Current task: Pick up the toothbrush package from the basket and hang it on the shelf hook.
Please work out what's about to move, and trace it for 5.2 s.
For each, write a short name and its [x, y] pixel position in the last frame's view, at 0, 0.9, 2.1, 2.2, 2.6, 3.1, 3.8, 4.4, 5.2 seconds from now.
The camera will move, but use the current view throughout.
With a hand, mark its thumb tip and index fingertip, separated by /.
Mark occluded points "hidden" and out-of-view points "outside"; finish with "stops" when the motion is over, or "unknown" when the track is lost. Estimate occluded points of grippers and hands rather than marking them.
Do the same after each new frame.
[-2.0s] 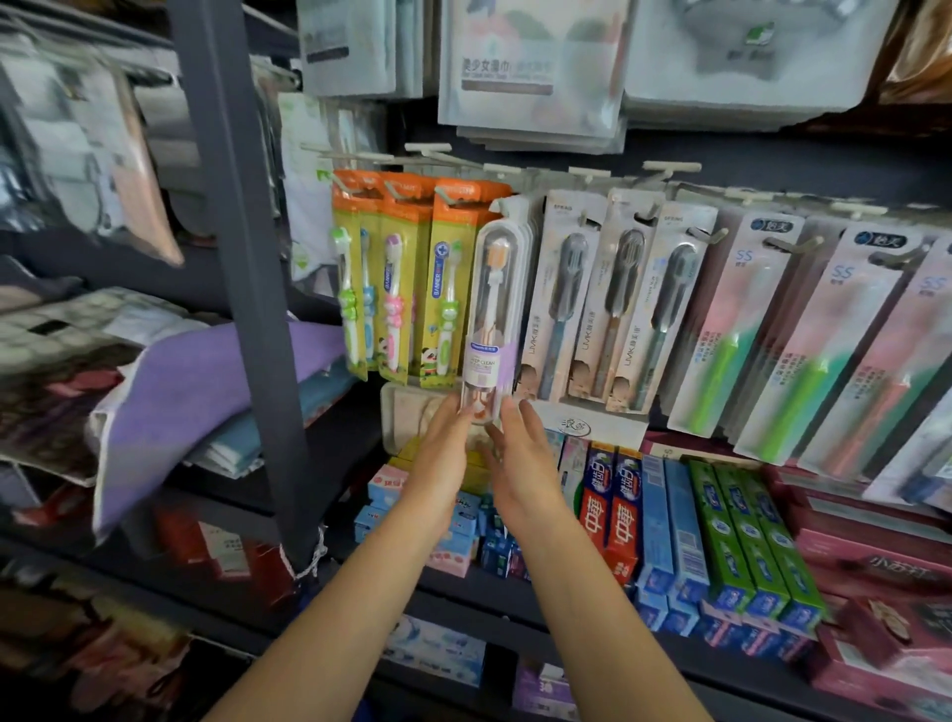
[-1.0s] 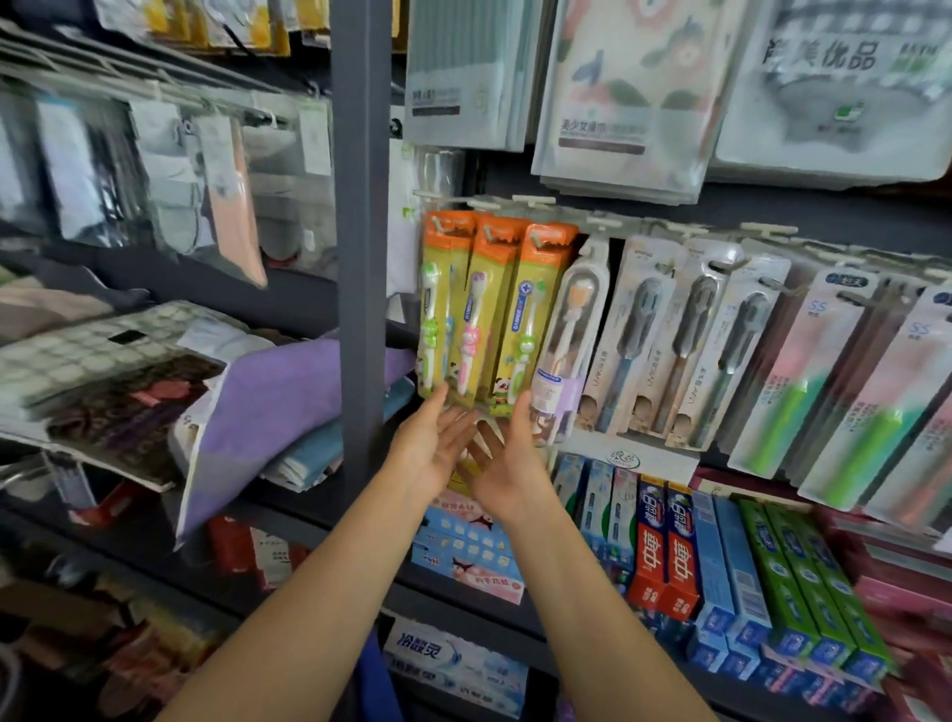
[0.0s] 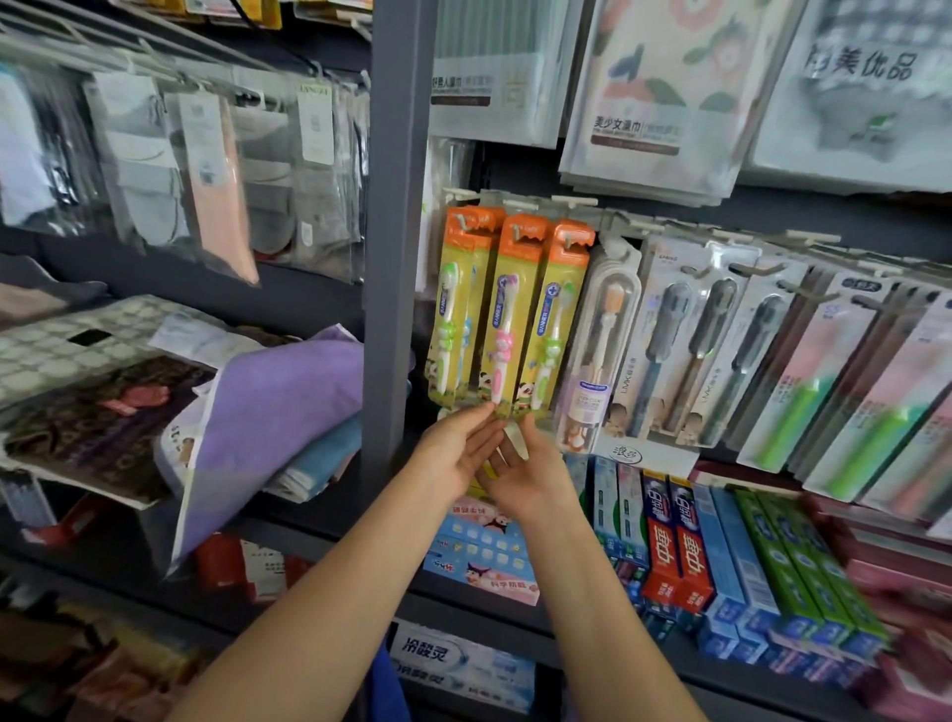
left hand: [495, 407]/[497, 407] [511, 296]/[461, 235] [477, 286]/[448, 218] [478, 289]/[447, 220] [477, 283]/[450, 220] [506, 285]/[468, 238] [516, 300]/[508, 240] [531, 306]/[507, 249] [481, 420]/[492, 429]
right hand: [521, 412]/[498, 412] [546, 309]/[539, 284] [526, 305]/[514, 240] [531, 312]/[518, 241] [529, 300]/[509, 236] [532, 287]/[538, 265] [541, 295]/[566, 239] [542, 303]/[569, 244] [529, 426]/[511, 425]

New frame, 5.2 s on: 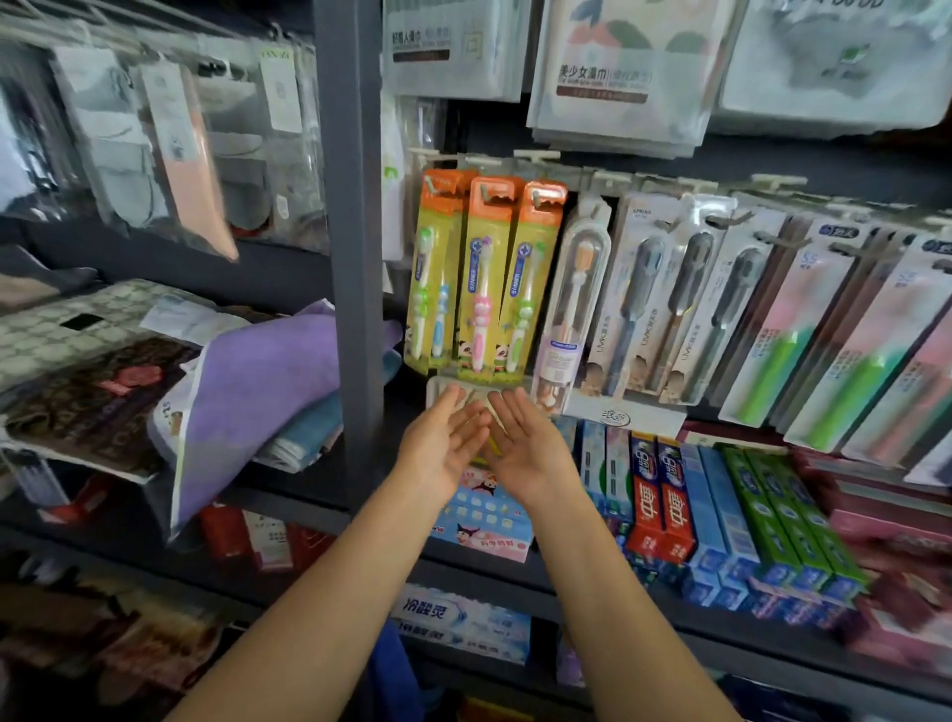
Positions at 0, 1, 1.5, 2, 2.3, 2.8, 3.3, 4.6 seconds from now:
left hand: [462, 385]/[474, 393] [479, 400]/[479, 405] [444, 369]/[404, 337] [449, 371]/[437, 353] [443, 368]/[435, 363] [434, 364]/[424, 362] [438, 366]/[430, 369] [454, 311]/[403, 291]
right hand: [509, 389]/[493, 389] [495, 399]/[486, 403] [469, 370]/[450, 374] [462, 379]/[452, 381] [452, 379]/[457, 374] [465, 378]/[465, 385] [469, 376]/[459, 385] [514, 320]/[470, 324]

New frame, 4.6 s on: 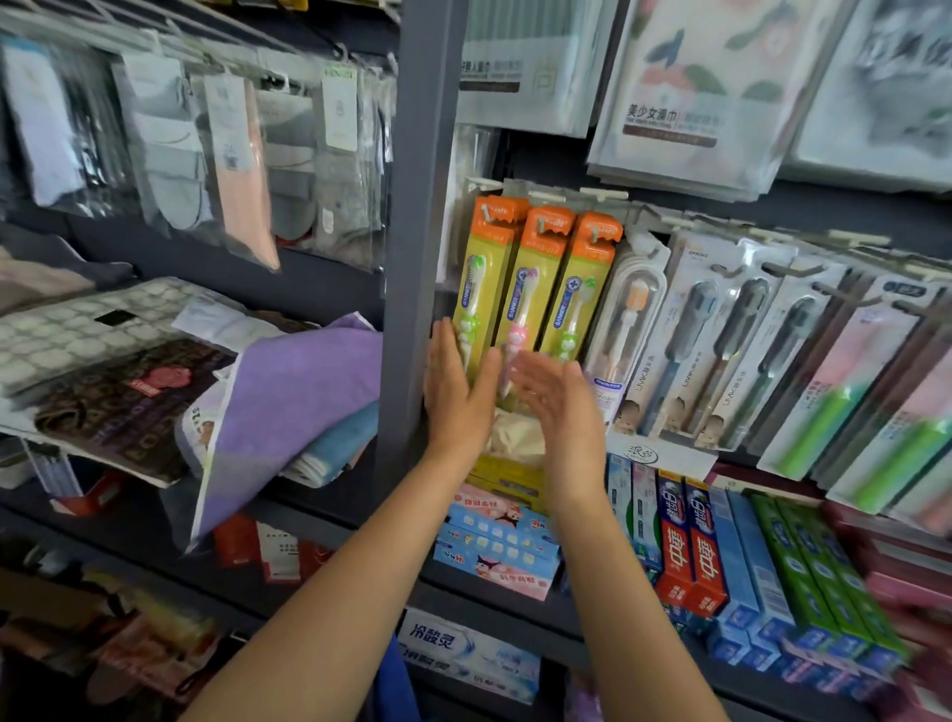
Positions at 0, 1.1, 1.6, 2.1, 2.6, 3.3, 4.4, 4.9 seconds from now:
left hand: [498, 341]/[444, 314] [488, 326]/[481, 300] [491, 317]/[482, 294] [495, 314]/[487, 288] [489, 298]/[476, 264] [500, 302]/[483, 276] [518, 353]/[476, 310] [471, 386]/[437, 380]
right hand: [564, 358]/[516, 357] [502, 313]/[491, 303] [504, 321]/[492, 307] [504, 316]/[489, 306] [507, 315]/[492, 308] [503, 306]/[497, 306] [521, 394]/[499, 413] [542, 411]/[519, 422]

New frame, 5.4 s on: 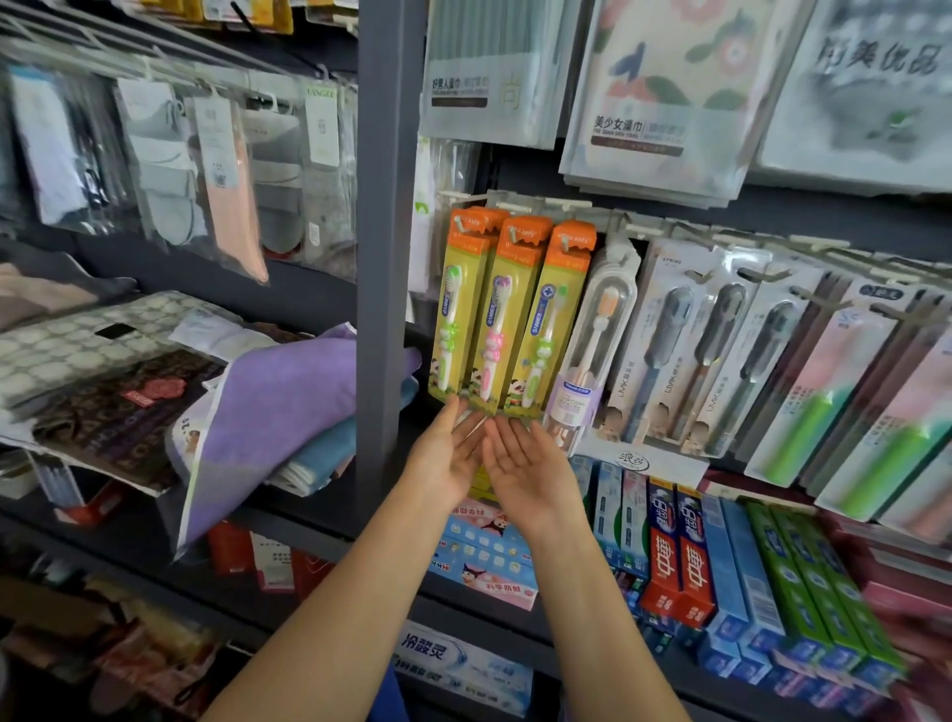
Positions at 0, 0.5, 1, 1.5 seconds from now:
left hand: [459, 396]/[478, 399] [511, 442]/[515, 439] [567, 439]/[577, 414] [571, 435]/[570, 409]
right hand: [521, 421]/[497, 417] [548, 469]/[541, 465] [572, 448]/[589, 420] [582, 444]/[597, 421]

